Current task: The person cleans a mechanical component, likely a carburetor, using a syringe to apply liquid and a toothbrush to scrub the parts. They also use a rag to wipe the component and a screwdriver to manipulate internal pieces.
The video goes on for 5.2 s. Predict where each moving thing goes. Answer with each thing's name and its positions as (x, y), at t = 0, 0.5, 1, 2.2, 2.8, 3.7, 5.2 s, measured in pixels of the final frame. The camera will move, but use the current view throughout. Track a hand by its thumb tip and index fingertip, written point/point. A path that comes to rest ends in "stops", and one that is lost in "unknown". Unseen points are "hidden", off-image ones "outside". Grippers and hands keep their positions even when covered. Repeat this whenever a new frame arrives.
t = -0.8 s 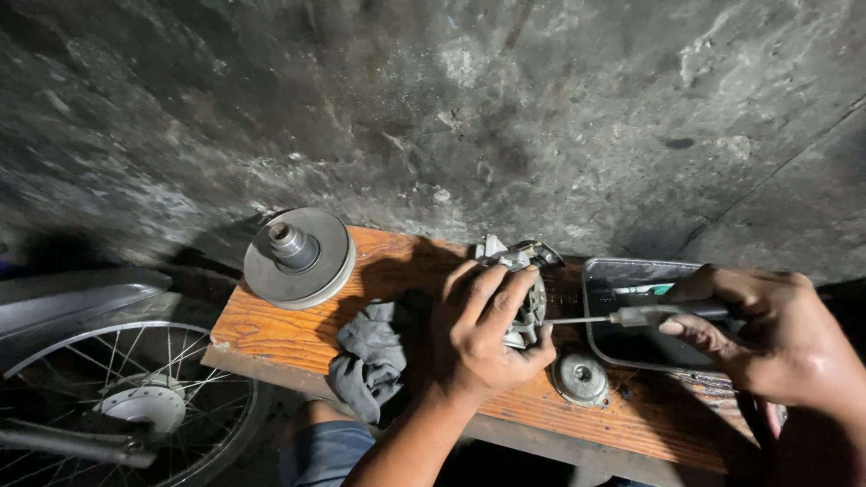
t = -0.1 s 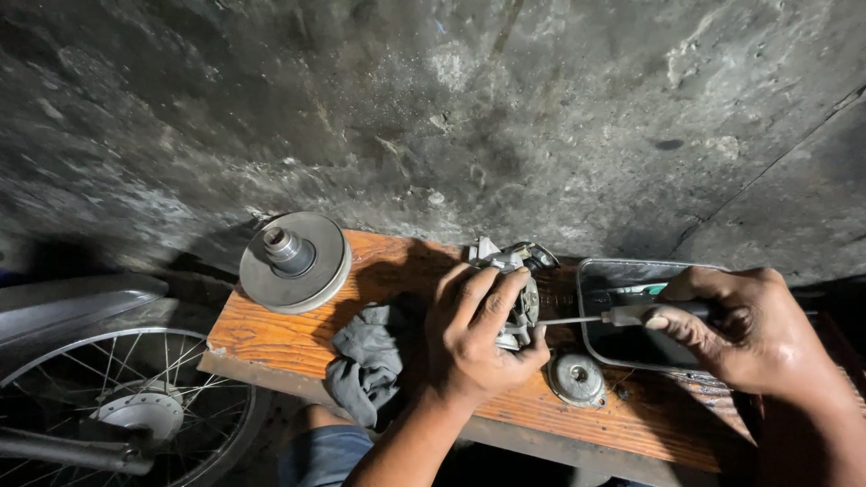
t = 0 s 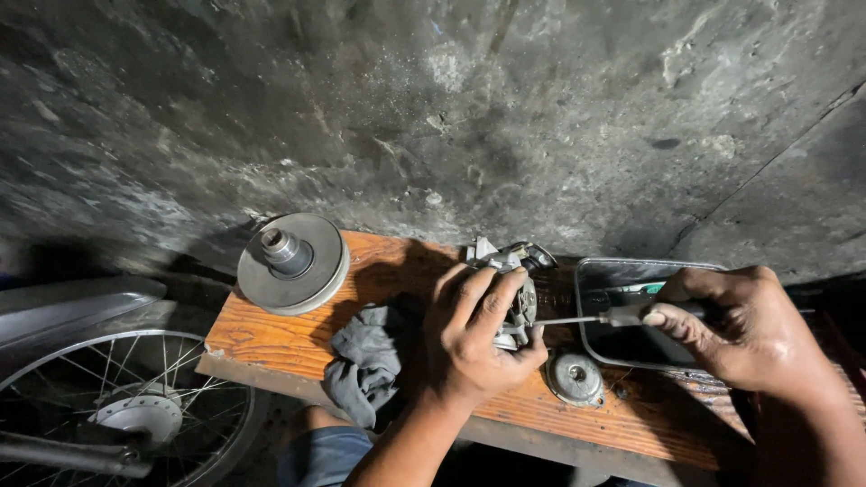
screwdriver with dark handle: (631, 315) (630, 320) (634, 318) (635, 331) (616, 352) (612, 346) (609, 354)
left hand: (530, 321)/(521, 273) (531, 321)/(520, 273) (533, 322)/(526, 274) (537, 326)/(537, 278) (529, 329)/(546, 282) (521, 328)/(529, 276) (520, 329)/(532, 279)
right hand: (649, 317)/(666, 326) (651, 321)/(663, 322) (657, 327)/(666, 312) (650, 351)/(627, 321) (660, 382)/(616, 344) (603, 363)/(630, 390) (615, 371)/(605, 350)

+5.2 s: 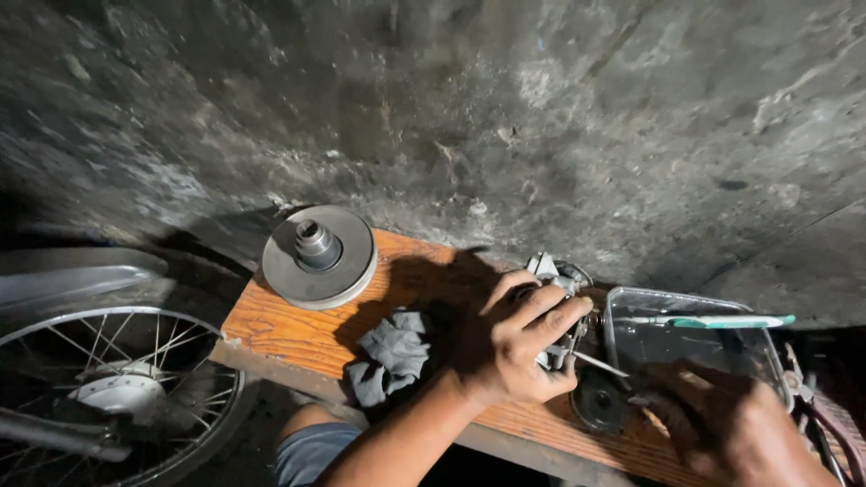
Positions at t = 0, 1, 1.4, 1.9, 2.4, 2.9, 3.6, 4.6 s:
screwdriver with dark handle: (641, 383) (646, 387) (647, 382) (641, 384) (641, 380) (643, 382) (644, 383) (672, 441)
metal carburetor body: (555, 313) (555, 317) (557, 317) (558, 317) (559, 316) (560, 317) (563, 319) (570, 329)
left hand: (564, 351)/(587, 304) (567, 354)/(589, 308) (566, 355)/(591, 308) (572, 354)/(590, 307) (575, 354)/(593, 307) (574, 354)/(594, 308) (575, 355)/(599, 311) (560, 371)/(585, 308)
right hand: (646, 401)/(638, 379) (644, 402)/(644, 384) (642, 394)/(632, 387) (635, 421)/(638, 377) (632, 395)/(618, 389) (642, 397)/(636, 376) (636, 390)/(646, 400) (661, 446)/(675, 428)

